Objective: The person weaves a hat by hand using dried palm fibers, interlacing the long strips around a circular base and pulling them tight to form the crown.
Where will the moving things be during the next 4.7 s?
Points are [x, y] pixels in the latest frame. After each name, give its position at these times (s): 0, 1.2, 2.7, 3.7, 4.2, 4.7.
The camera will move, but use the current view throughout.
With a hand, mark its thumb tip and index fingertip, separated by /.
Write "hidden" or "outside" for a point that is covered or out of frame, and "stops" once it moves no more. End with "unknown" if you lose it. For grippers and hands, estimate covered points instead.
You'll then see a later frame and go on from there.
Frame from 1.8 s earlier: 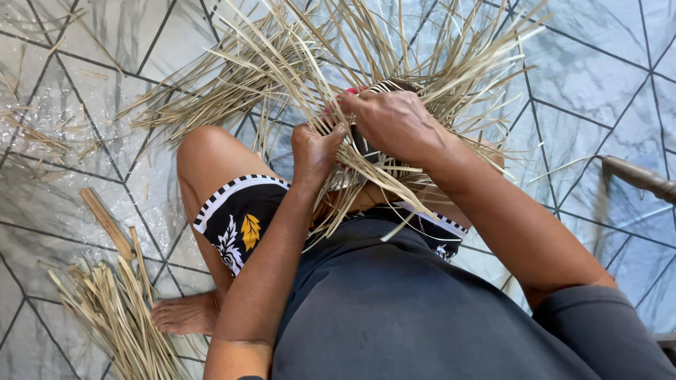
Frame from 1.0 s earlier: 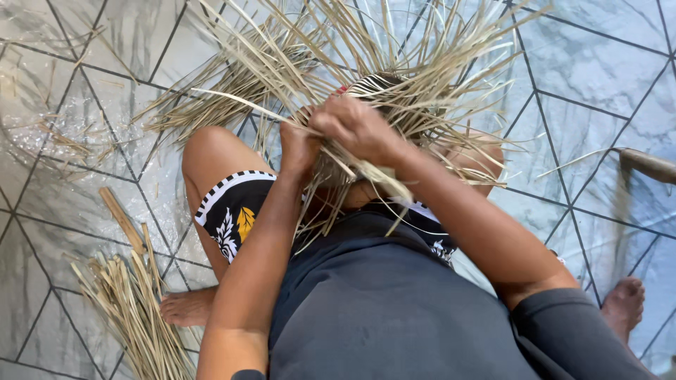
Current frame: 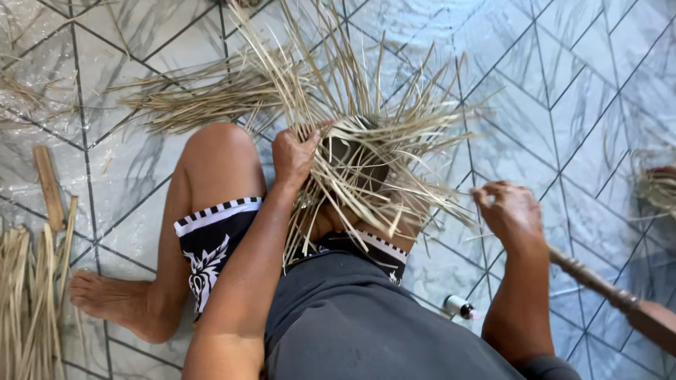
partly woven palm fiber hat: [353, 154] [354, 150] [352, 145] [348, 137] stops
left hand: [315, 133]/[307, 136] [320, 132]/[319, 129] [207, 131]/[211, 129] [305, 134]/[300, 140] [297, 135]/[296, 153] [296, 135]/[295, 152]
right hand: [473, 190]/[478, 195] [352, 206]/[352, 205] [346, 184]/[346, 177] [321, 177]/[336, 170] [320, 161]/[335, 169] [316, 161]/[335, 168]

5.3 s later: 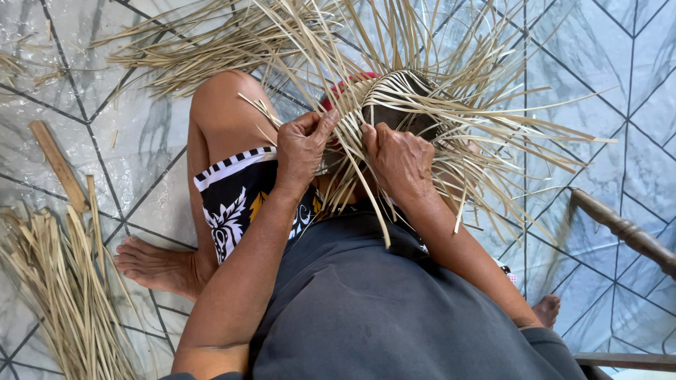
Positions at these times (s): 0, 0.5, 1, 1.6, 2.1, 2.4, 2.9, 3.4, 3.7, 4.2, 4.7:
partly woven palm fiber hat: [396, 114] [395, 114] [396, 114] [398, 116] [390, 111] [389, 108] [387, 104] [386, 106] [385, 106] [388, 98] [386, 100]
bundle of thin palm strips: [220, 49] [220, 49] [220, 49] [220, 49] [220, 49] [220, 49] [220, 49] [220, 49] [221, 24] [232, 37] [203, 32]
left hand: [336, 113]/[331, 133] [335, 113]/[331, 132] [335, 113]/[334, 129] [363, 109]/[355, 107] [238, 85]/[236, 72] [186, 71]/[182, 65] [195, 67]/[187, 63] [137, 55]/[132, 45] [237, 60]/outside [271, 90]/[248, 7] [199, 52]/[214, 16]
right hand: [368, 127]/[381, 147] [363, 129]/[380, 148] [353, 138]/[380, 148] [351, 166]/[363, 154] [353, 156]/[361, 156] [350, 156]/[357, 155] [350, 150]/[357, 153] [350, 150]/[358, 152] [350, 148]/[358, 150] stops

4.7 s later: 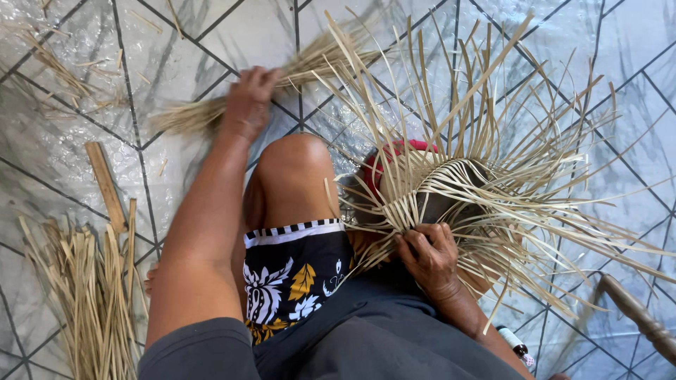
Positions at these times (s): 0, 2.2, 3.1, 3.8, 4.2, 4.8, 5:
partly woven palm fiber hat: [444, 196] [450, 214] [487, 270] [455, 232] [445, 229] [431, 209] [442, 226]
bundle of thin palm strips: [266, 84] [172, 99] stops
single palm strip: hidden hidden [477, 272] [359, 234] [396, 221] [423, 230] [416, 240]
left hand: [257, 97]/[278, 67] [313, 270]/[318, 236] [411, 270]/[419, 269] [367, 240]/[375, 241] [367, 209]/[379, 201] [375, 214]/[380, 211] [374, 198]/[375, 197]
right hand: [398, 232]/[406, 235] [407, 246]/[413, 244] [535, 277]/[523, 280] [585, 195]/[612, 212] [447, 224]/[443, 222] [431, 236]/[423, 240] [420, 250]/[416, 248]

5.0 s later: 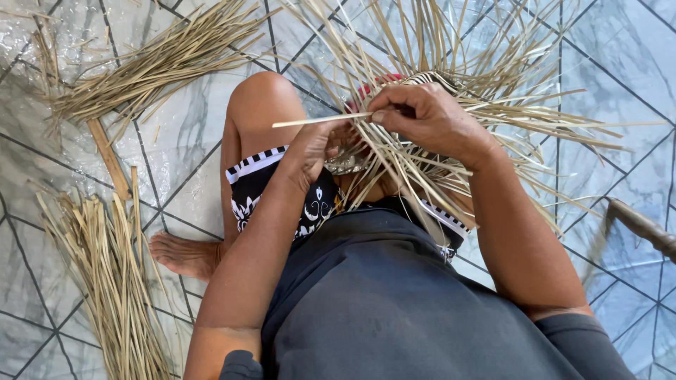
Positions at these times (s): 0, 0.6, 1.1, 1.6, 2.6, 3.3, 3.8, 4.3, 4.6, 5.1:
partly woven palm fiber hat: [407, 122] [416, 121] [419, 122] [419, 117] [410, 127] [409, 126] [408, 127] [409, 122] [407, 119] [413, 117]
single palm strip: [370, 114] [355, 114] [345, 109] hidden hidden hidden hidden hidden hidden hidden
left hand: [347, 120]/[351, 124] [353, 123]/[355, 135] [354, 134]/[357, 134] [360, 131]/[356, 132] [358, 127]/[355, 132] [328, 161]/[329, 160] [304, 174]/[308, 172] [346, 128]/[351, 127] stops
right hand: [374, 120]/[373, 126] [352, 118]/[342, 115] [343, 120]/[337, 115] [368, 149]/[372, 150] [403, 96]/[396, 106] [357, 131]/[364, 128] [365, 123]/[365, 117] [365, 118]/[368, 115] [405, 101]/[409, 97] [398, 117]/[406, 117]

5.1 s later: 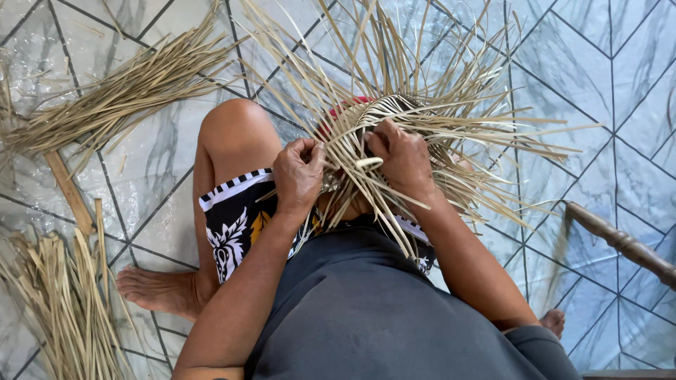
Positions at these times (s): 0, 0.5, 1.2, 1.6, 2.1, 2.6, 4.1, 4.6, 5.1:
partly woven palm fiber hat: [382, 137] [378, 136] [373, 140] [373, 139] [374, 139] [378, 140] [399, 139] [404, 141] [379, 137]
left hand: [319, 146]/[321, 148] [322, 146]/[323, 148] [322, 147]/[325, 149] [321, 148]/[324, 150] [322, 147]/[324, 149] [325, 148]/[323, 153] [321, 155]/[318, 154] [332, 149]/[332, 142] [333, 143]/[337, 143]
right hand: [368, 137]/[376, 137] [371, 159]/[382, 142] [341, 139]/[331, 136] [367, 161]/[356, 130] [350, 142]/[335, 138] [324, 144]/[320, 133] [335, 144]/[333, 145] [337, 152]/[328, 144] [340, 151]/[337, 151]

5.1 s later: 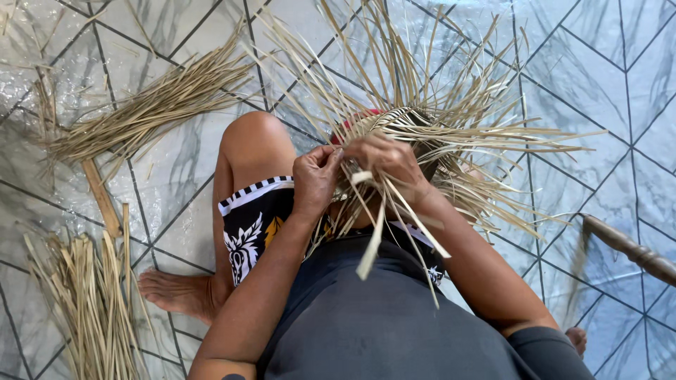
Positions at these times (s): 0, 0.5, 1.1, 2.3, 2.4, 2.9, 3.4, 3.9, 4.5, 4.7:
left hand: [345, 151]/[348, 151] [345, 147]/[344, 147] [345, 151]/[350, 153] [355, 148]/[352, 155] [359, 148]/[356, 157] [357, 139]/[356, 141] [356, 141]/[353, 142] [352, 146]/[352, 145] [361, 138]/[354, 146] [357, 142]/[343, 153]
right hand: [350, 158]/[348, 159] [342, 141]/[348, 139] [360, 150]/[355, 151] [364, 160]/[355, 153] [360, 146]/[347, 139] [355, 139]/[358, 132] [362, 163]/[360, 159] [348, 125]/[345, 126] [360, 142]/[368, 137] [366, 152]/[367, 150]

